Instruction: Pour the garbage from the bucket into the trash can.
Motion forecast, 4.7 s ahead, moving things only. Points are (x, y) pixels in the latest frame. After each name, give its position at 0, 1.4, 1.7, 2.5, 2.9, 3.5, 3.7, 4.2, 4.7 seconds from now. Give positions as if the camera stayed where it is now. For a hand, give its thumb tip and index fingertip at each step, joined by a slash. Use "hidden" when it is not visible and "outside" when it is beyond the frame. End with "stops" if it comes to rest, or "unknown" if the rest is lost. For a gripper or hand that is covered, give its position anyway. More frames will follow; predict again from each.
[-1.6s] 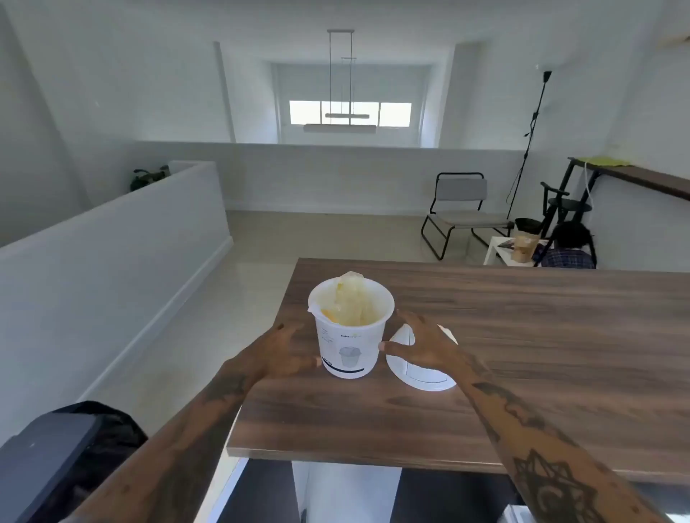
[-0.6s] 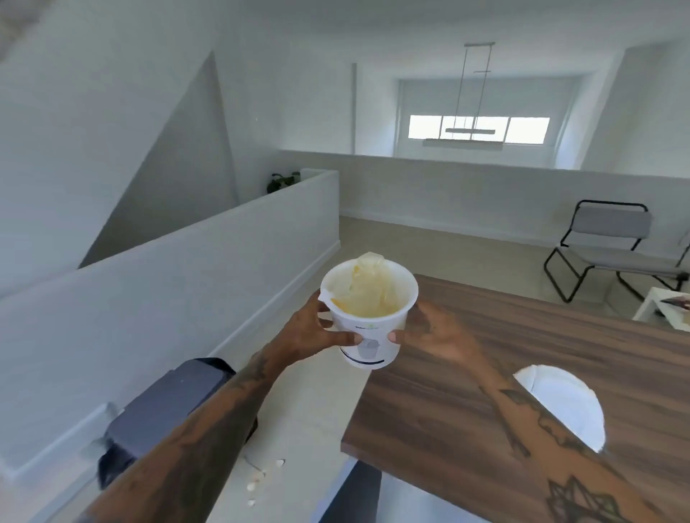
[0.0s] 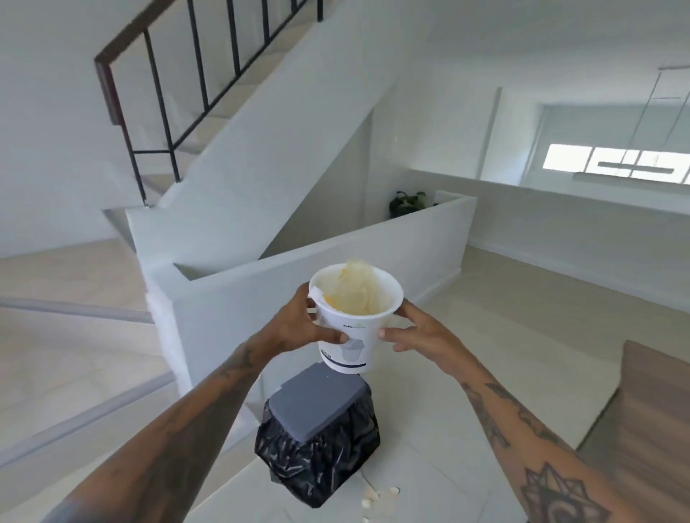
small white plastic bucket: (354, 320) (355, 355) (361, 360) (365, 327) (355, 348) (346, 360) stops
gray trash can lid: (316, 399) (316, 399) (308, 407) (290, 355) (289, 353) (294, 352) stops
yellowish plastic and paper garbage: (355, 290) (353, 365) (358, 369) (367, 325) (344, 391) (322, 413) stops
left hand: (347, 339)/(327, 287) (354, 372)/(338, 356) (300, 420)/(287, 445) (266, 337)/(262, 351) (254, 331)/(252, 349) (252, 334)/(247, 351) stops
right hand: (378, 330)/(380, 296) (373, 352)/(372, 344) (378, 354)/(376, 347) (379, 312)/(376, 306) (333, 351)/(333, 348) (328, 362)/(329, 360) (327, 364)/(327, 362) stops

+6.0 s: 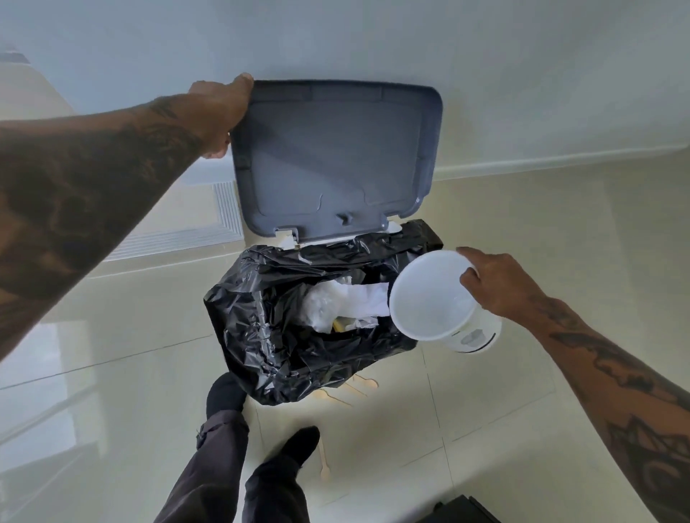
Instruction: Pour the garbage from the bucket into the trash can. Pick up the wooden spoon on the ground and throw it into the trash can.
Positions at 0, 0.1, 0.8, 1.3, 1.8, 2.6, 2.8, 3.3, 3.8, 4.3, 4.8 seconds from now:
small white plastic bucket: (444, 301) (446, 296) (477, 260) (471, 291) (419, 318) stops
gray trash can lid: (334, 157) (332, 156) (318, 149) stops
pair of wooden spoons: (332, 397) (332, 397) (332, 397) (332, 397) (332, 397) (332, 397) (332, 397) (332, 397) (330, 396) (336, 406) (368, 407)
right hand: (470, 268)/(460, 244) (493, 268)/(479, 243) (581, 274)/(577, 245) (556, 316)/(559, 296) (463, 344)/(462, 331) (453, 415)/(443, 404) (410, 432)/(404, 422) (363, 428)/(368, 425) (350, 403)/(348, 391) (349, 417)/(352, 409) (373, 415)/(371, 412)

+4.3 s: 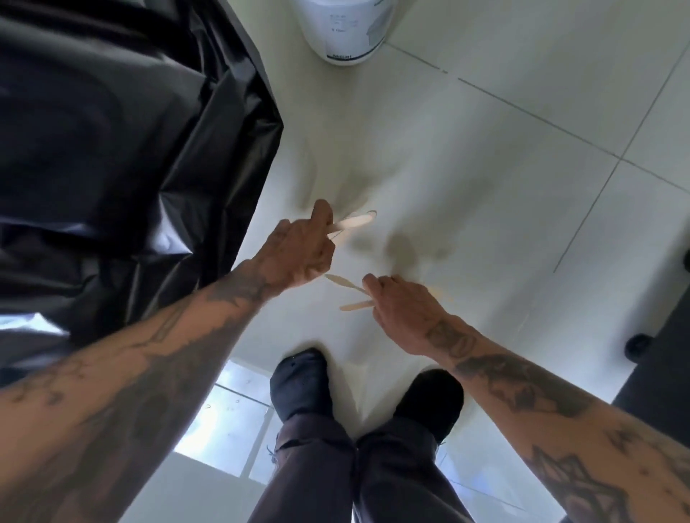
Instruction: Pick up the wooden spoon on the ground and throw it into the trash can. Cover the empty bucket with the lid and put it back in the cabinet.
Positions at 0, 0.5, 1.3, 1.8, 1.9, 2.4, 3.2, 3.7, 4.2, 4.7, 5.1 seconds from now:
pair of wooden spoons: (361, 293) (413, 244) hidden hidden hidden hidden outside outside hidden hidden hidden
left hand: (324, 232)/(324, 231) (339, 244)/(331, 239) unknown
right hand: (372, 302)/(365, 287) (415, 257)/(408, 255) unknown

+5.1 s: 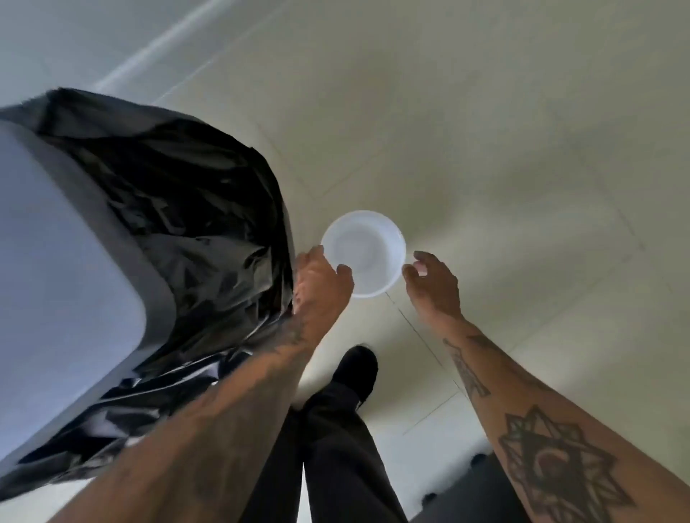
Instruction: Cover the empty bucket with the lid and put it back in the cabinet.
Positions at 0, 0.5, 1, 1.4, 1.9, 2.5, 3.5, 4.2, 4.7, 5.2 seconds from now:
small white plastic bucket: (363, 253) (386, 268) hidden hidden hidden hidden hidden hidden hidden hidden
left hand: (341, 266)/(325, 252) (329, 276)/(333, 259) unknown
right hand: (409, 267)/(416, 254) (429, 295)/(432, 289) unknown

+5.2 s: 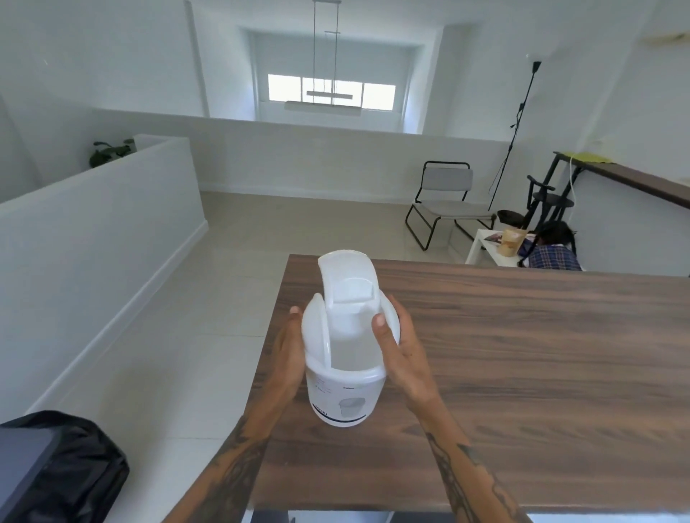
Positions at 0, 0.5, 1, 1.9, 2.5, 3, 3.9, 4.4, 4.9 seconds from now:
small white plastic bucket: (345, 386) (346, 386) (332, 408) outside outside outside (333, 505) (332, 508) outside
white domed swing lid: (349, 318) (351, 320) (340, 339) outside outside (342, 500) (332, 468) (333, 470) (339, 488)
left hand: (296, 310)/(310, 306) (298, 309)/(318, 314) (285, 348)/(294, 330) outside outside (315, 499)/(321, 481) (308, 475)/(315, 462) (306, 475)/(310, 463) outside
right hand: (376, 314)/(381, 293) (371, 329)/(380, 304) (361, 385)/(374, 322) outside outside outside/(362, 485) (342, 494)/(350, 457) (342, 498)/(357, 458) outside/(365, 509)

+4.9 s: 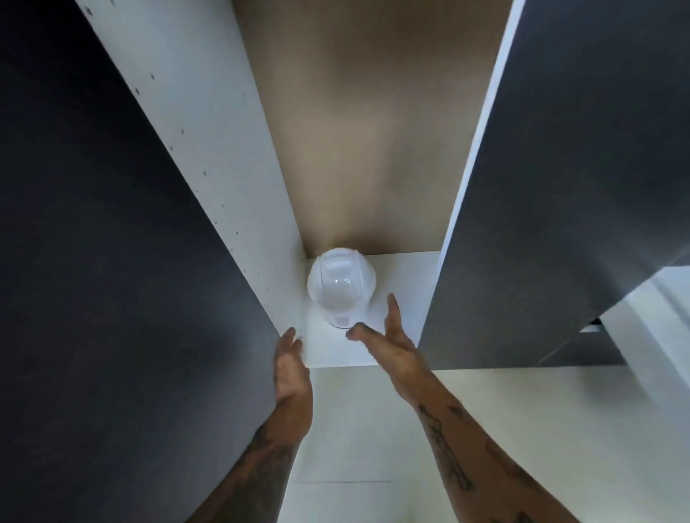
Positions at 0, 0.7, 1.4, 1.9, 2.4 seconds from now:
dark cabinet door: (113, 313) (113, 313) hidden (104, 16) hidden

